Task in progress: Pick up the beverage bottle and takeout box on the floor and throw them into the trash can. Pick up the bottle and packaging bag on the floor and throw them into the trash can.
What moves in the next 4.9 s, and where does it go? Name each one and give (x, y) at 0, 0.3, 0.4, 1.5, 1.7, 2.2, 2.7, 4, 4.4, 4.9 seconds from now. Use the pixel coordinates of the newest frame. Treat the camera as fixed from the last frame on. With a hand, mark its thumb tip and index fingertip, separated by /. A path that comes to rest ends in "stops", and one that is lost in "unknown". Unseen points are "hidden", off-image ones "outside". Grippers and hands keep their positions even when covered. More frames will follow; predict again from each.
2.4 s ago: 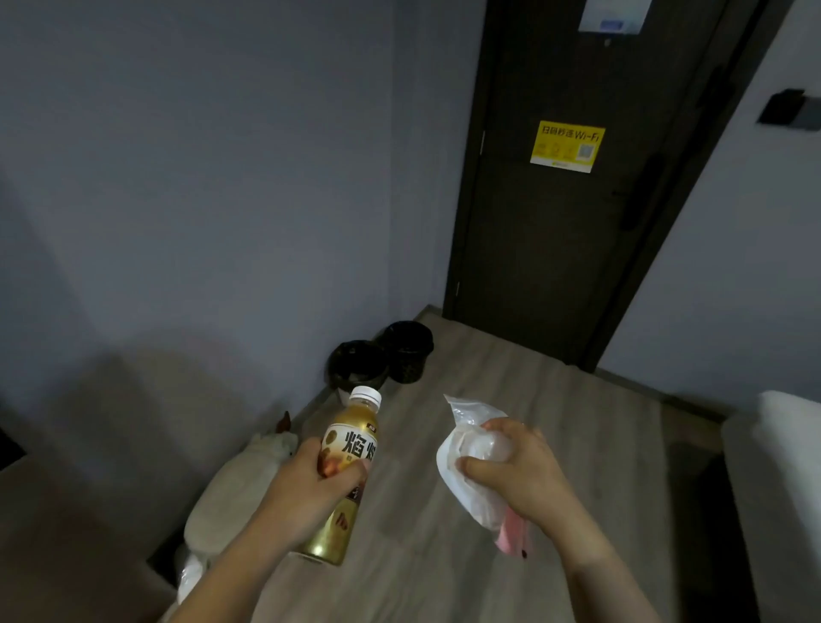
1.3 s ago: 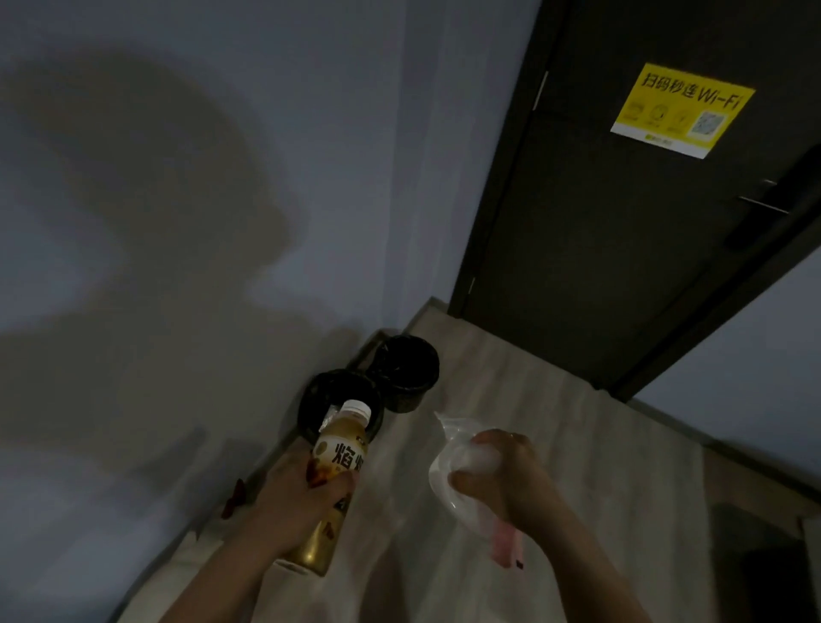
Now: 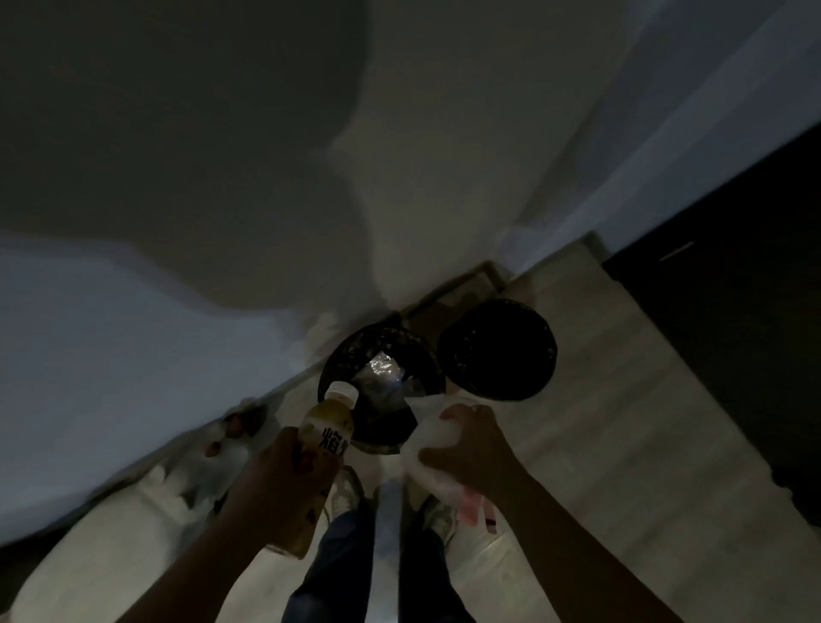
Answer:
gold beverage bottle with white cap: (316, 468) (327, 429) (327, 427) (471, 388) (495, 372) (532, 351) (532, 351) hidden hidden hidden
white and pink plastic takeout packaging: (441, 456) (406, 415) (398, 413) (391, 371) (391, 371) (391, 371) (391, 371) hidden hidden hidden
left hand: (332, 453)/(312, 453) (337, 430)/(318, 432) (336, 428)/(318, 430) (480, 391)/(459, 374) (501, 375)/(479, 351) (501, 387)/(493, 373) (520, 439)/(509, 398) unknown
right hand: (418, 452)/(442, 410) (386, 411)/(409, 377) (380, 409)/(396, 375) (524, 437)/(529, 415) (545, 443)/(550, 423) (550, 445)/(556, 425) (582, 461)/(586, 422) unknown

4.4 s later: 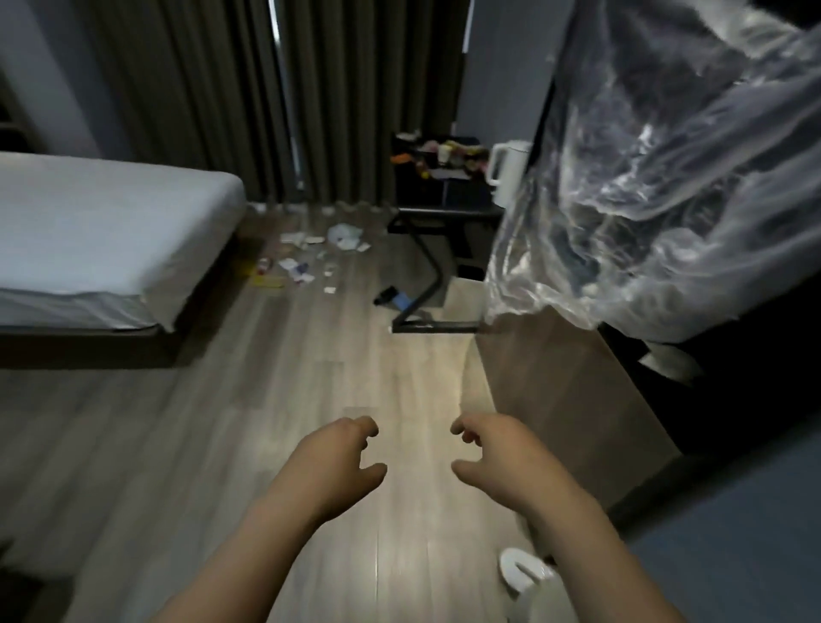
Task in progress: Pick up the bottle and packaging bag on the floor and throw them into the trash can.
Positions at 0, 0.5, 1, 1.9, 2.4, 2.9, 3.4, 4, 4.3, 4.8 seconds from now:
left hand: (387, 457)/(382, 422) (355, 355)/(341, 338) (307, 272)/(300, 263) (297, 190)/(294, 188) (300, 176)/(300, 174) (301, 162)/(302, 163) (328, 165)/(329, 166) (346, 218)/(348, 220) (351, 254)/(354, 255) (369, 282)/(372, 282)
right hand: (454, 458)/(446, 422) (411, 341)/(401, 321) (359, 268)/(355, 257) (334, 196)/(334, 193) (331, 181)/(333, 180) (326, 174)/(330, 175) (355, 177)/(358, 180) (369, 229)/(374, 231) (376, 265)/(381, 267) (392, 292)/(398, 292)

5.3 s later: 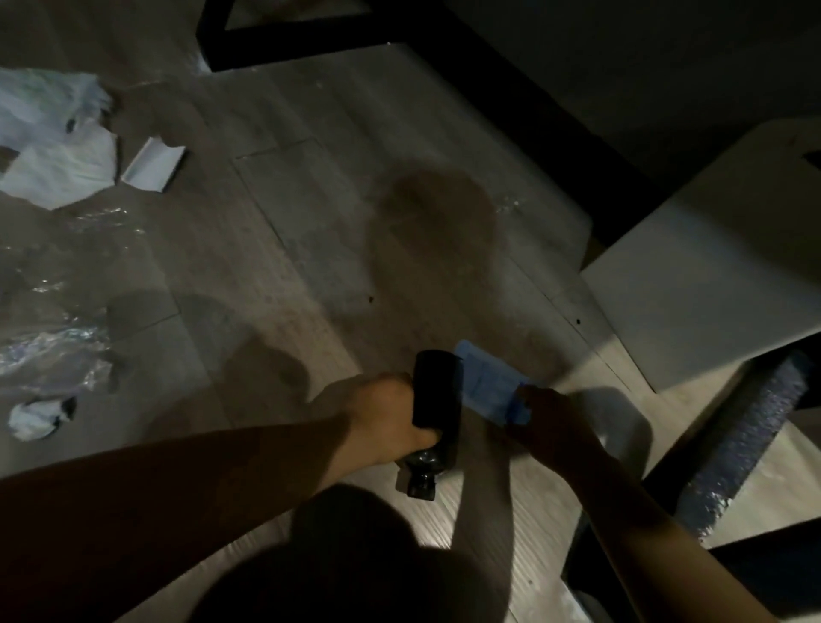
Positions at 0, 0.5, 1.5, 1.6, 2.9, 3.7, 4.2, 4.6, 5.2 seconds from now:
dark translucent bottle with black cap: (434, 419) (426, 420) (109, 505) (62, 538) outside outside outside outside outside
torn blue packaging bag: (495, 387) (485, 384) (281, 370) (225, 374) (27, 407) (30, 419) (21, 421) (17, 410) (34, 396)
clear crinkled plastic wrapper: (51, 357) (51, 357) (51, 357) (51, 357) (61, 338) (61, 321) (78, 327) (100, 332) (143, 370)
left hand: (437, 424)/(420, 393) (459, 419)/(424, 381) (119, 518)/(105, 463) (66, 556)/(52, 496) outside outside outside outside outside
right hand: (502, 420)/(513, 396) (477, 419)/(496, 367) (287, 393)/(285, 358) (231, 400)/(223, 361) (16, 338)/(37, 270) (64, 450)/(5, 337) (38, 435)/(29, 366) (27, 414)/(42, 360) (42, 389)/(64, 382)

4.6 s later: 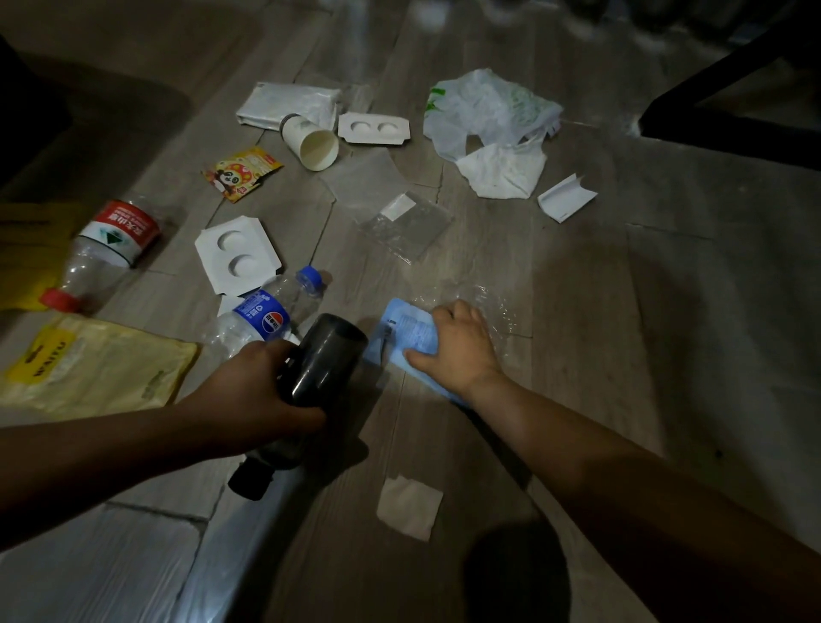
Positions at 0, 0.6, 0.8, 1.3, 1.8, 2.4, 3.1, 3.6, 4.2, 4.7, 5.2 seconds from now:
dark translucent bottle with black cap: (301, 401) (309, 397) (341, 376) (290, 384) (289, 390) (307, 384) (462, 137) hidden hidden hidden hidden
torn blue packaging bag: (421, 349) (444, 352) (471, 340) (430, 472) (414, 490) (452, 481) (796, 172) hidden hidden hidden hidden
clear crinkled plastic wrapper: (472, 315) (485, 368) (490, 387) (504, 442) (503, 446) hidden hidden hidden hidden hidden hidden
flat white tissue: (409, 507) (409, 507) (409, 507) (409, 507) (409, 507) (417, 475) (649, 200) hidden hidden hidden hidden
left hand: (319, 409)/(308, 352) (327, 407)/(317, 354) (357, 384)/(343, 336) (311, 391)/(293, 345) (308, 399)/(292, 351) (327, 391)/(310, 343) (500, 143)/(458, 93) unknown
right hand: (407, 348)/(430, 312) (429, 338)/(440, 342) (453, 327)/(464, 336) (415, 454)/(422, 427) (392, 526)/(423, 415) (414, 495)/(418, 478) (665, 201)/(697, 199) unknown

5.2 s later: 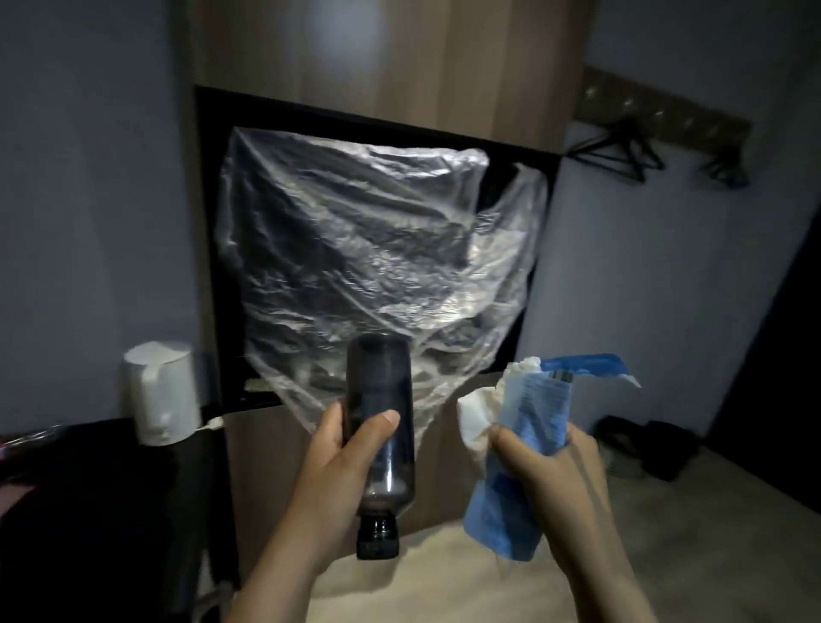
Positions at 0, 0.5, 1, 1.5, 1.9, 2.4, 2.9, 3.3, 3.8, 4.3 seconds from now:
dark translucent bottle with black cap: (380, 439) (743, 469) (750, 401) (767, 367) (784, 353) (751, 342) (717, 329) (702, 326) (673, 339) (642, 368)
torn blue packaging bag: (523, 456) outside outside outside outside outside (784, 360) (751, 354) (712, 369) (670, 402)
flat white tissue: (481, 419) outside outside outside outside outside (769, 341) (741, 337) (704, 352) (662, 385)
left hand: (395, 424)/(392, 408) (770, 458)/(742, 441) (763, 391)/(753, 383) (779, 360)/(766, 351) (794, 347)/(783, 341) (758, 336)/(750, 336) (721, 326)/(716, 324) (706, 322)/(699, 321) (675, 336)/(669, 335) (645, 367)/(640, 366)
right hand: (495, 439)/(516, 448) outside outside outside outside outside (775, 338)/(782, 336) (747, 337)/(753, 337) (709, 351)/(715, 351) (666, 387)/(671, 384)

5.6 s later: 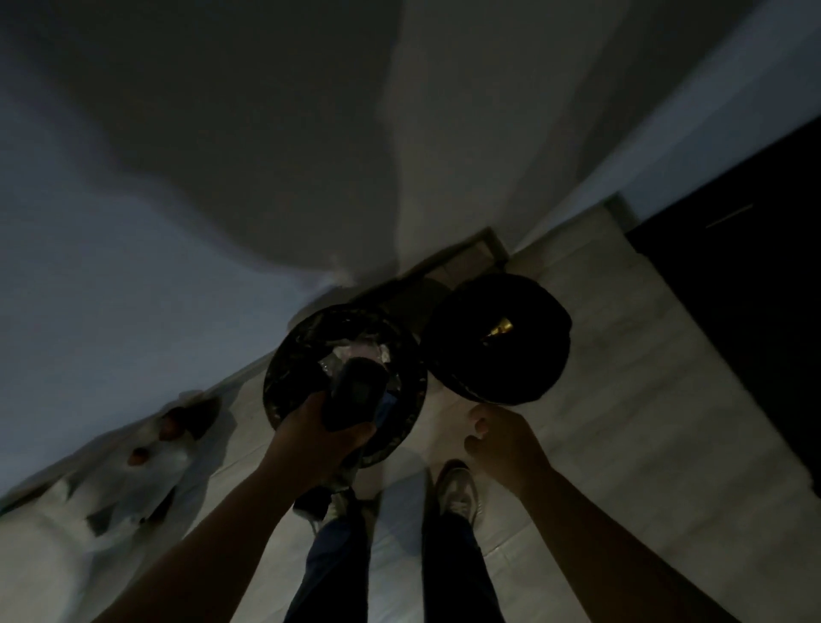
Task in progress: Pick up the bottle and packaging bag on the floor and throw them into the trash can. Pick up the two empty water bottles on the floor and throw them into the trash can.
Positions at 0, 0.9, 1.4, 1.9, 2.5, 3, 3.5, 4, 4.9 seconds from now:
dark translucent bottle with black cap: (341, 430) (496, 346) hidden hidden hidden hidden hidden hidden hidden
left hand: (371, 425)/(344, 404) (513, 361)/(499, 351) (525, 392)/(513, 376) (535, 558)/(493, 460) unknown
right hand: (467, 438)/(471, 413) (597, 442)/(596, 424) (632, 435)/(629, 406) (709, 535)/(665, 464) unknown

